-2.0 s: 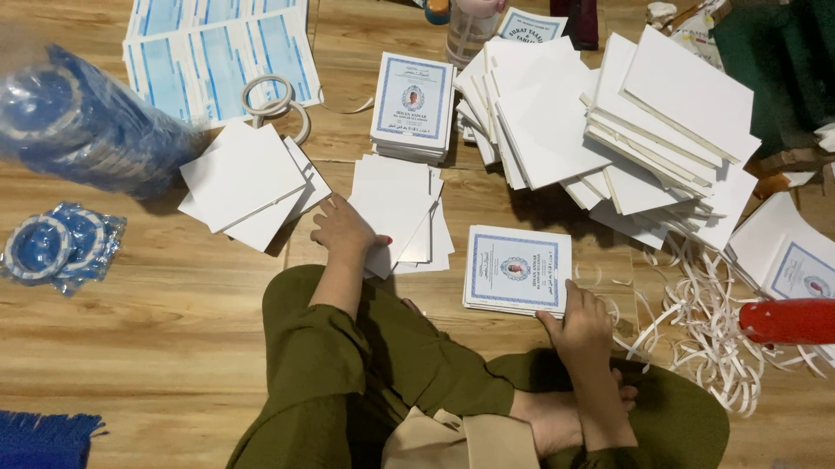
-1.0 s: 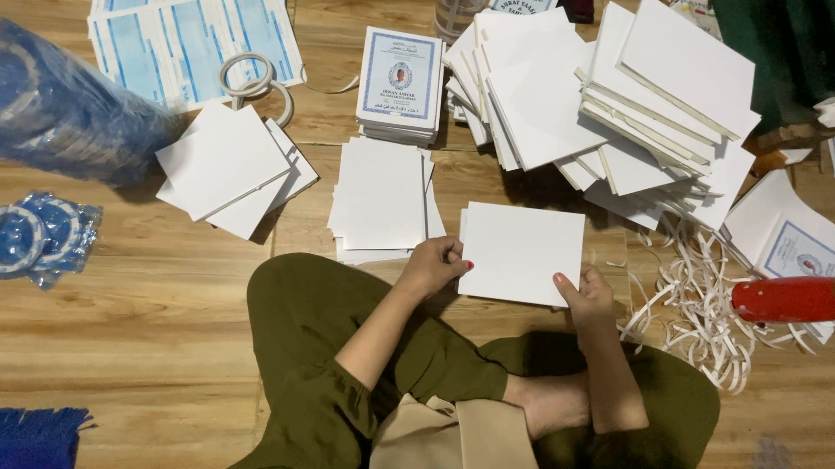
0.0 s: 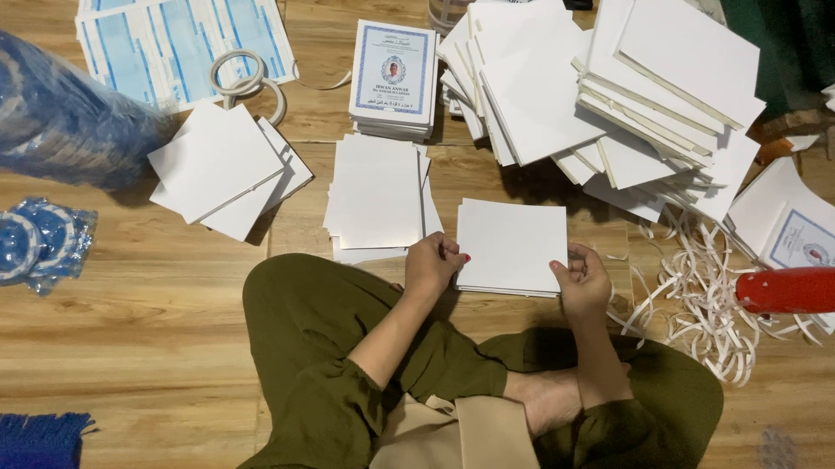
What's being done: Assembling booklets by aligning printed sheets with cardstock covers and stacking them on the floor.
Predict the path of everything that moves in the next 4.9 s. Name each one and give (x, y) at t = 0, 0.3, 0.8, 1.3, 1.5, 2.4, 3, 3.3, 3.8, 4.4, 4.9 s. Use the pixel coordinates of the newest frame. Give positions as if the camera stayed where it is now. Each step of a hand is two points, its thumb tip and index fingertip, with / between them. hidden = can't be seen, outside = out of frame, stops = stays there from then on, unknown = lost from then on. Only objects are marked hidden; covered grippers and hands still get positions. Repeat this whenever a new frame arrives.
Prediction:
white cardstock cover: (513, 246) (512, 246) (513, 247) (512, 246) (512, 245) (511, 245) (509, 247) (508, 247) (507, 246) (498, 241) (440, 258)
left hand: (463, 261)/(456, 256) (463, 262)/(456, 257) (463, 262)/(457, 258) (464, 261)/(456, 257) (464, 261)/(456, 257) (463, 262)/(455, 257) (463, 261)/(453, 260) (458, 261)/(450, 259) (457, 259)/(449, 265) (458, 254)/(458, 251) (374, 223)/(382, 227)
right hand: (554, 264)/(569, 249) (554, 265)/(569, 249) (554, 265)/(570, 250) (553, 263)/(568, 250) (552, 262)/(567, 250) (548, 262)/(566, 254) (515, 281)/(517, 270) (484, 307)/(481, 277) (487, 317)/(512, 286) (485, 311)/(482, 284) (568, 286)/(494, 271)

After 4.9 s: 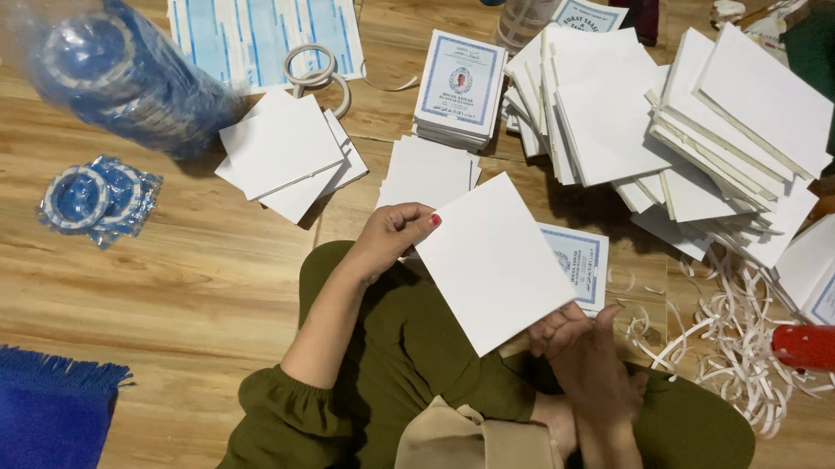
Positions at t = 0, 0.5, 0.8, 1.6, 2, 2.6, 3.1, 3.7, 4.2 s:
white cardstock cover: (494, 263) (467, 251) (316, 141) (287, 136) stops
white cardstock cover: (425, 177) (425, 177) (425, 177) (423, 200) (428, 201) (428, 201) (436, 202) (436, 208) (436, 208)
blue-bordered printed booklet: (569, 266) (569, 266) (569, 266) (549, 256) (553, 258) (563, 263) (561, 258) (561, 268) (551, 262)
left hand: (436, 221)/(442, 226) (440, 264)/(439, 242) (277, 156)/(260, 141) (425, 257)/(429, 207) (428, 246)/(434, 216) (428, 248)/(435, 230) (440, 249)/(447, 238) (506, 269)/(497, 272) (495, 268)/(490, 270)
right hand: (620, 306)/(542, 283) (511, 311)/(498, 309) (525, 324)/(516, 317) (531, 308)/(551, 274) (534, 320)/(551, 284) (543, 323)/(557, 288) (545, 315)/(557, 294) (507, 293)/(513, 293) (503, 290)/(508, 291)

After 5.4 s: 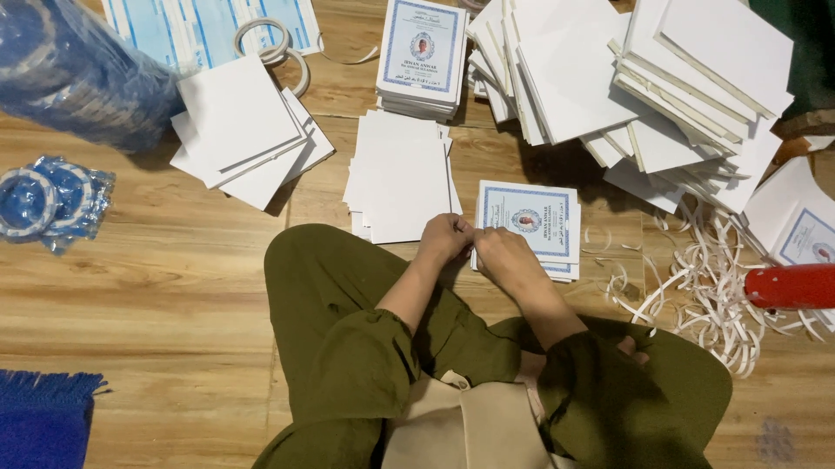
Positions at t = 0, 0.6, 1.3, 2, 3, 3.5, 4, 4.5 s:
thin white tape backing strip: (475, 233) (491, 242) (496, 250) (715, 271) hidden hidden hidden hidden
left hand: (469, 237)/(468, 237) (474, 236)/(470, 239) (477, 235)/(471, 239) (477, 233)/(470, 227) (459, 252)/(463, 241) (474, 246)/(484, 241) (484, 249)/(469, 242) (475, 249)/(471, 251)
right hand: (484, 248)/(483, 246) (493, 258)/(495, 252) (497, 264)/(499, 262) (719, 275)/(723, 265) (518, 253)/(520, 254) stops

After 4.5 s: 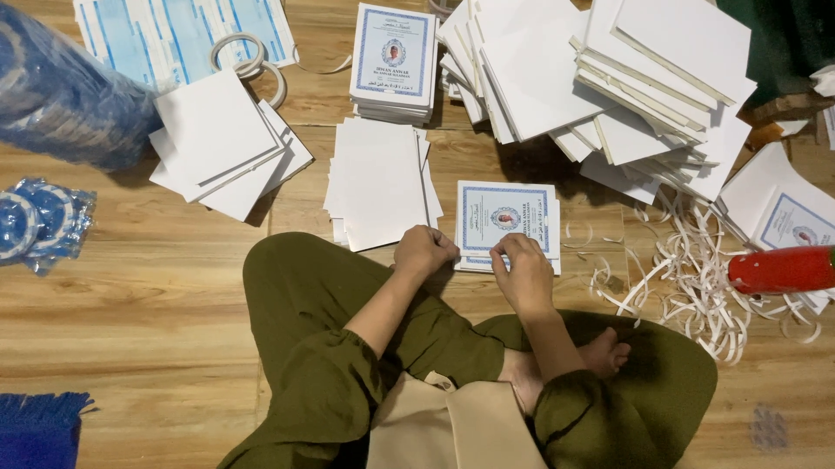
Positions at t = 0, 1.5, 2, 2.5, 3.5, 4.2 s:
white cardstock cover: (384, 185) (384, 185) (384, 185) (384, 185) (372, 170) (500, 244)
left hand: (455, 254)/(451, 256) (459, 260)/(451, 260) (460, 262)/(451, 262) (435, 252)/(432, 253) (381, 213)/(388, 205) (449, 278)/(463, 282)
right hand: (497, 256)/(498, 258) (499, 257)/(500, 259) (497, 258)/(499, 260) (497, 259)/(500, 261) (493, 258)/(497, 260) (565, 263)/(555, 256)

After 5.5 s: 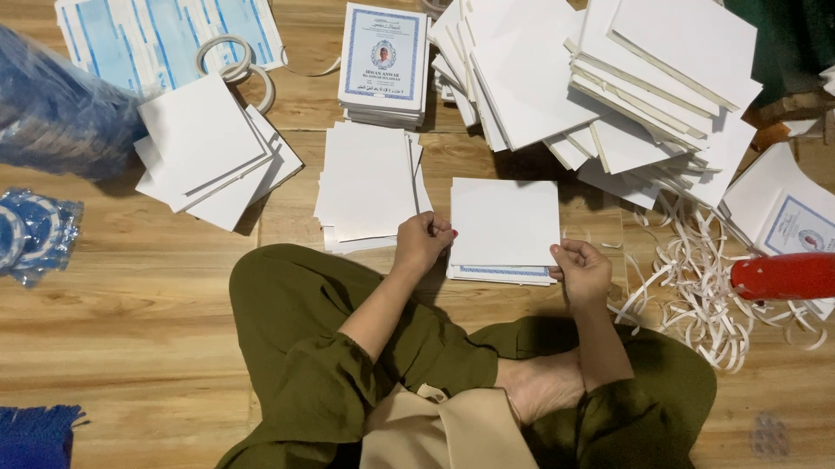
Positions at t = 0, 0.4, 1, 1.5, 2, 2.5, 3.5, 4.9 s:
left hand: (450, 234)/(447, 232) (449, 235)/(446, 234) (448, 237)/(447, 235) (447, 236)/(446, 235) (448, 235)/(446, 234) (448, 235)/(445, 234) (448, 235)/(444, 234) (453, 258)/(443, 245)
right hand: (556, 247)/(562, 246) (555, 247)/(561, 245) (555, 247)/(560, 245) (554, 246)/(560, 244) (553, 245)/(560, 245) (554, 247)/(562, 246) (551, 247)/(559, 248) (520, 261)/(548, 241)

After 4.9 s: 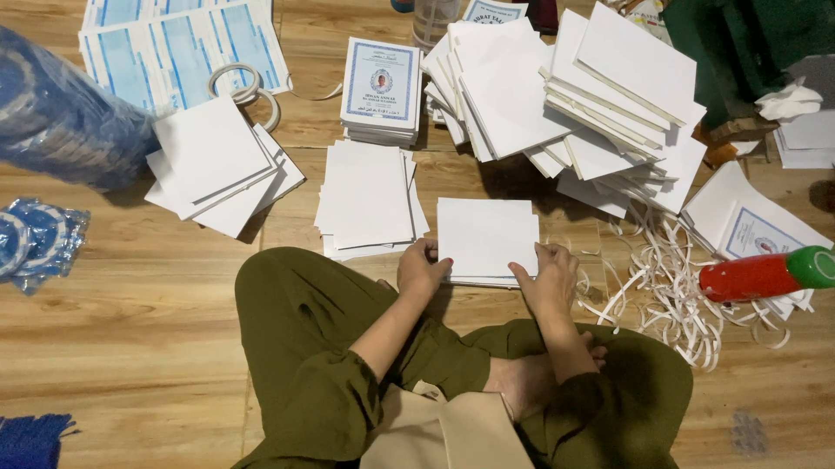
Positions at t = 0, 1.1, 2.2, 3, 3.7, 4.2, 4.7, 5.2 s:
white cardstock cover: (488, 238) (278, 149) (201, 150) stops
left hand: (449, 263)/(439, 252) (234, 197)/(214, 179) (371, 249)/(375, 211) (444, 257)/(433, 259) stops
right hand: (511, 266)/(537, 247) (485, 268)/(506, 234) (472, 285)/(494, 243) (447, 280)/(451, 277) (448, 275)/(453, 273) (450, 273)/(454, 270) (448, 276)/(452, 273) (455, 285)/(462, 281)

